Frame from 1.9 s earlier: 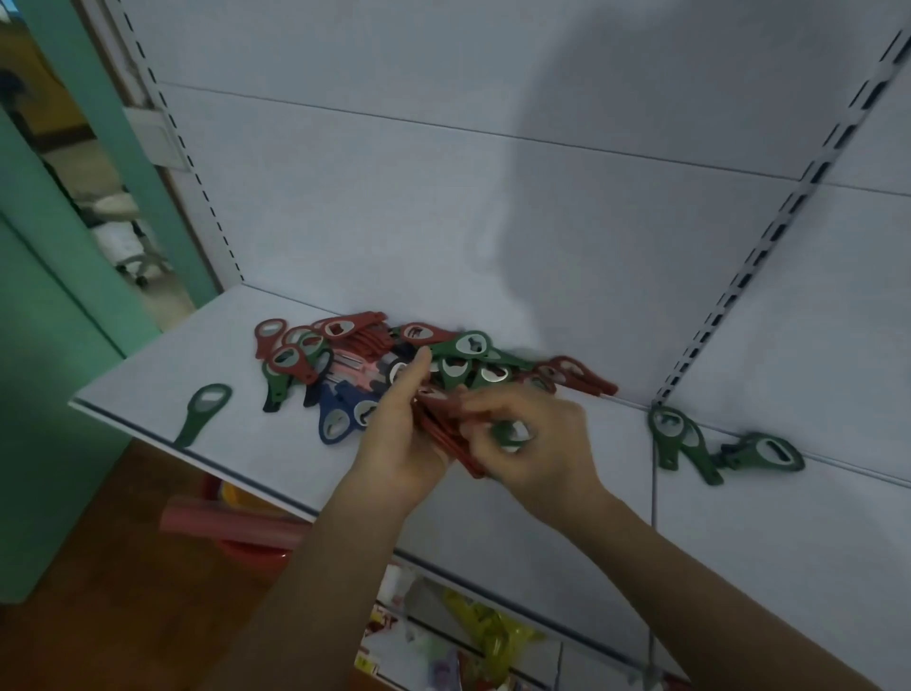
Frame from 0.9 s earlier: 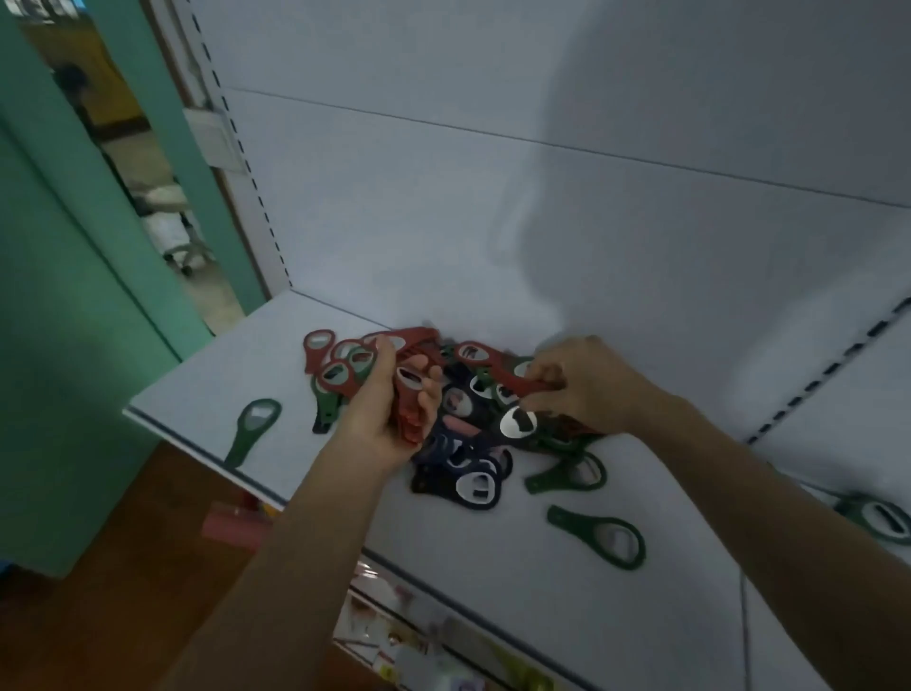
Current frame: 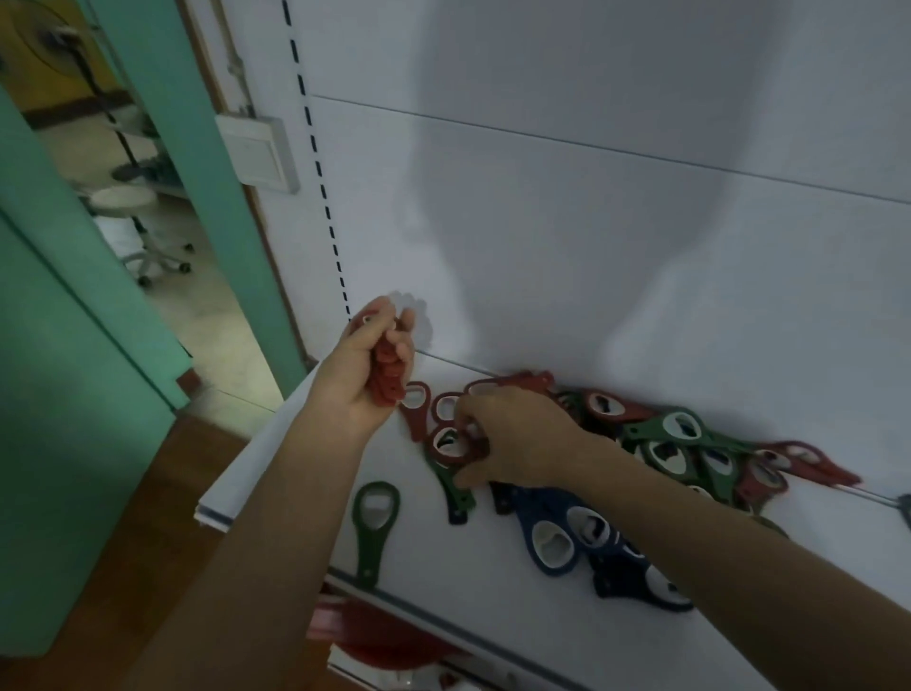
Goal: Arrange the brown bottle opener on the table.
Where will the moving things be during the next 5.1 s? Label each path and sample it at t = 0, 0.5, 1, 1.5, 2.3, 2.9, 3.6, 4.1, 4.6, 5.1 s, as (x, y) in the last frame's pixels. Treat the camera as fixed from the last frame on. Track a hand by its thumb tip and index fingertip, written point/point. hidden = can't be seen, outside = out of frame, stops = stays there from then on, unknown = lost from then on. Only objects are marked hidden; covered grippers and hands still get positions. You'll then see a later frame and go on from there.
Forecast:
stack of red-brown bottle openers: (384, 368) (412, 381) (398, 373) (333, 377) (441, 391) (612, 430) outside outside outside outside
red-brown bottle opener: (455, 447) (459, 374) hidden hidden hidden hidden hidden hidden hidden hidden
red-brown bottle opener: (416, 407) (416, 407) (404, 419) (417, 367) hidden hidden hidden hidden hidden hidden
left hand: (399, 309)/(391, 307) (469, 351)/(453, 351) (405, 385)/(411, 373) (351, 367)/(358, 332) (459, 345)/(443, 331) (638, 402)/(630, 375) outside (885, 527)/outside (878, 492)/outside outside
right hand: (456, 471)/(468, 433) (470, 386)/(466, 383) (416, 395)/(421, 406) (426, 373)/(436, 388) (512, 395)/(495, 362) (607, 450)/(636, 393) outside outside outside outside

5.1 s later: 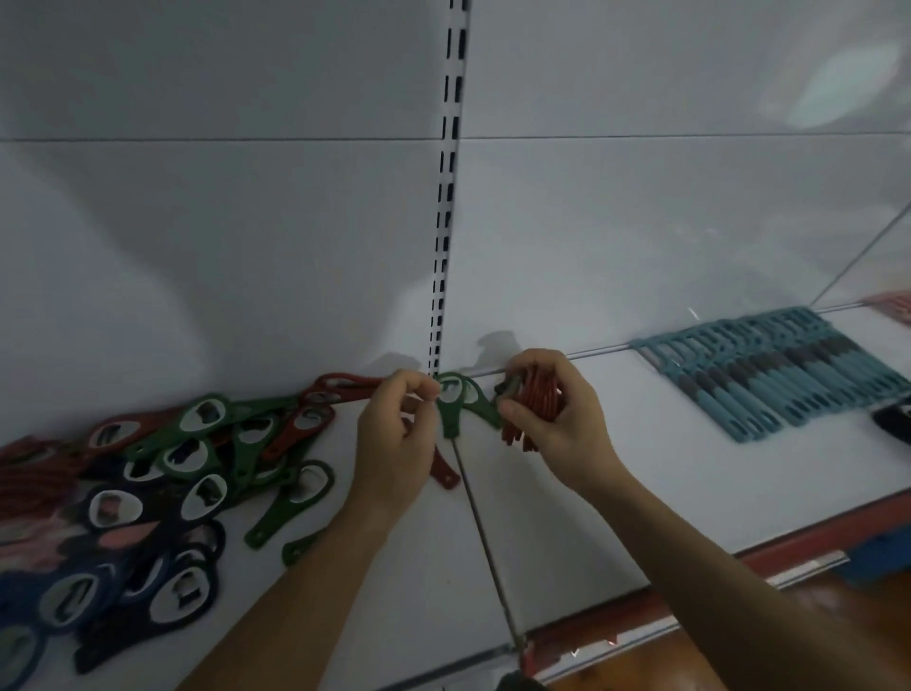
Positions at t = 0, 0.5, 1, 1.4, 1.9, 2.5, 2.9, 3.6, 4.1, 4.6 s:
stack of red-brown bottle openers: (532, 406) (534, 400) outside outside outside outside outside outside outside outside
left hand: (428, 405)/(443, 397) (450, 409)/(469, 414) (776, 368)/(796, 366) outside outside outside outside outside outside outside/(896, 296)
right hand: (502, 409)/(514, 371) (505, 417)/(516, 372) (856, 346)/(835, 303) outside outside outside outside outside outside outside

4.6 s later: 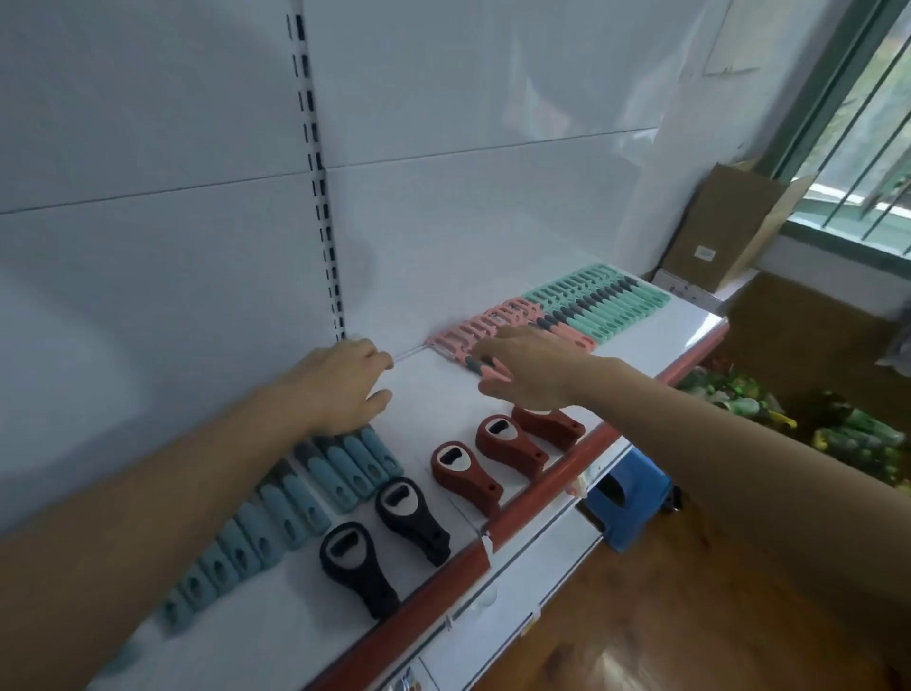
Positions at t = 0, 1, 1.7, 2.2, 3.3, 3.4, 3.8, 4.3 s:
right hand: (479, 380)/(474, 357) outside outside outside outside outside outside unknown

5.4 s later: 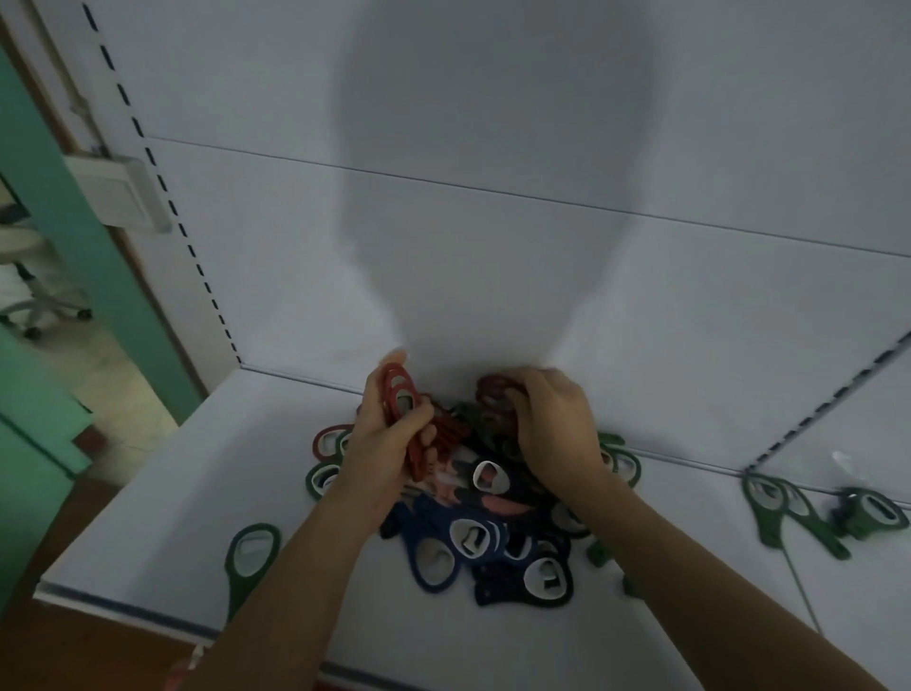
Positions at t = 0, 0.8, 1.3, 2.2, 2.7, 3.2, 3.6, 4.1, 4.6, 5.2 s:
stack of red-brown bottle openers: (407, 416) (318, 424) (349, 425) (611, 443) (849, 560) (819, 572) (860, 575) (828, 626) (841, 614) outside
left hand: (433, 406)/(416, 354) (340, 386)/(336, 367) (366, 407)/(358, 380) (639, 466)/(626, 382) (853, 520)/(848, 494) (743, 492)/(750, 473) (753, 489)/(751, 473) (729, 498)/(750, 485) (735, 502)/(759, 488) (793, 539)/(817, 537)
right hand: (518, 390)/(510, 384) (420, 436)/(425, 409) (453, 397)/(458, 382) (606, 503)/(638, 408) (800, 586)/(858, 480) (777, 569)/(801, 522) (817, 556)/(829, 511) (844, 645)/(772, 593) (859, 655)/(800, 582) (878, 617)/(889, 565)

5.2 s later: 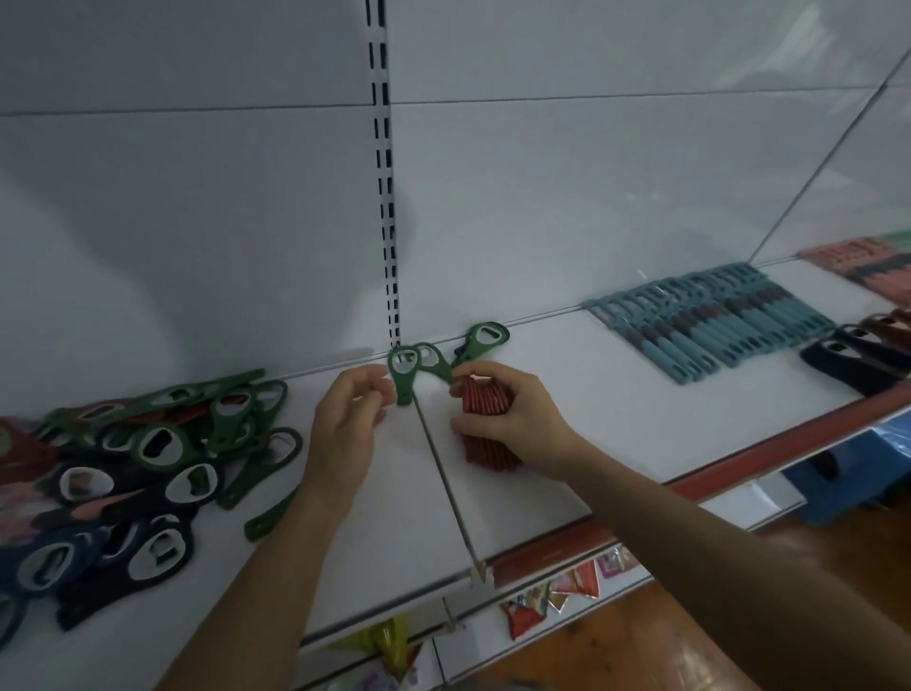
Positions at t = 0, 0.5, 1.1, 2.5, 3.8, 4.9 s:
stack of red-brown bottle openers: (487, 420) (655, 385) outside outside outside outside
left hand: (378, 396)/(394, 385) (679, 425)/(652, 307) outside (856, 294)/(799, 269) (865, 311)/(794, 267) (871, 308)/(804, 265)
right hand: (456, 422)/(458, 379) (649, 341)/(638, 333) outside outside outside outside

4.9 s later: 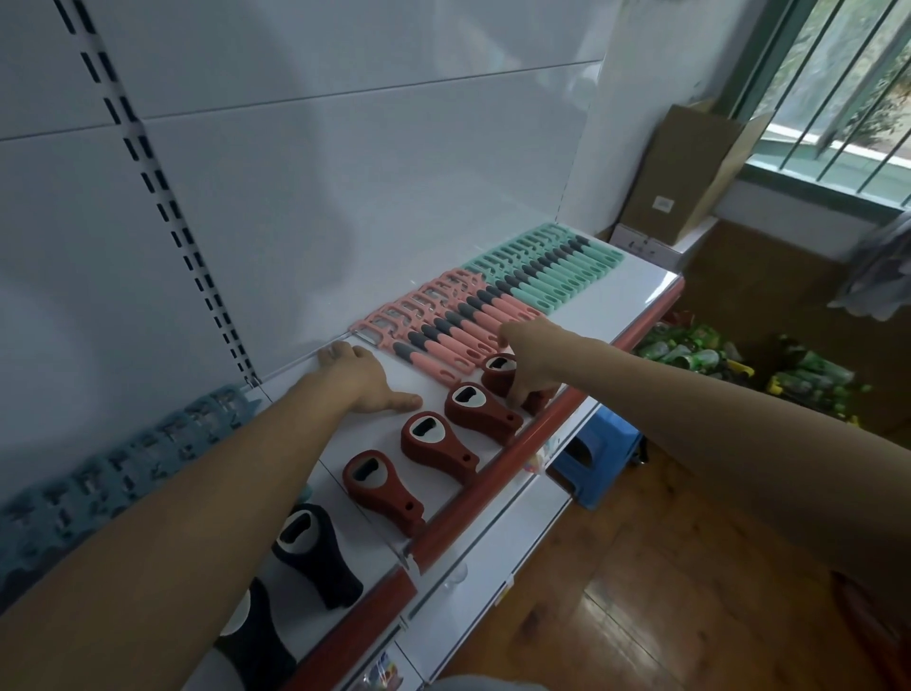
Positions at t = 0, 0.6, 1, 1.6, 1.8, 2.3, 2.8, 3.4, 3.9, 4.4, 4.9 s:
small bunch of red-brown bottle openers: hidden hidden hidden hidden hidden (531, 344) (361, 343) hidden hidden hidden hidden
left hand: (418, 401)/(353, 346) (419, 403)/(352, 346) (418, 401)/(351, 347) (418, 400)/(352, 344) (420, 403)/(347, 345) (419, 401)/(347, 345) (283, 316)/(302, 356) unknown
right hand: (509, 403)/(502, 346) (492, 388)/(497, 337) (498, 381)/(498, 348) (510, 390)/(509, 350) (511, 390)/(512, 352) (520, 358)/(527, 330) (364, 375)/(371, 326) unknown

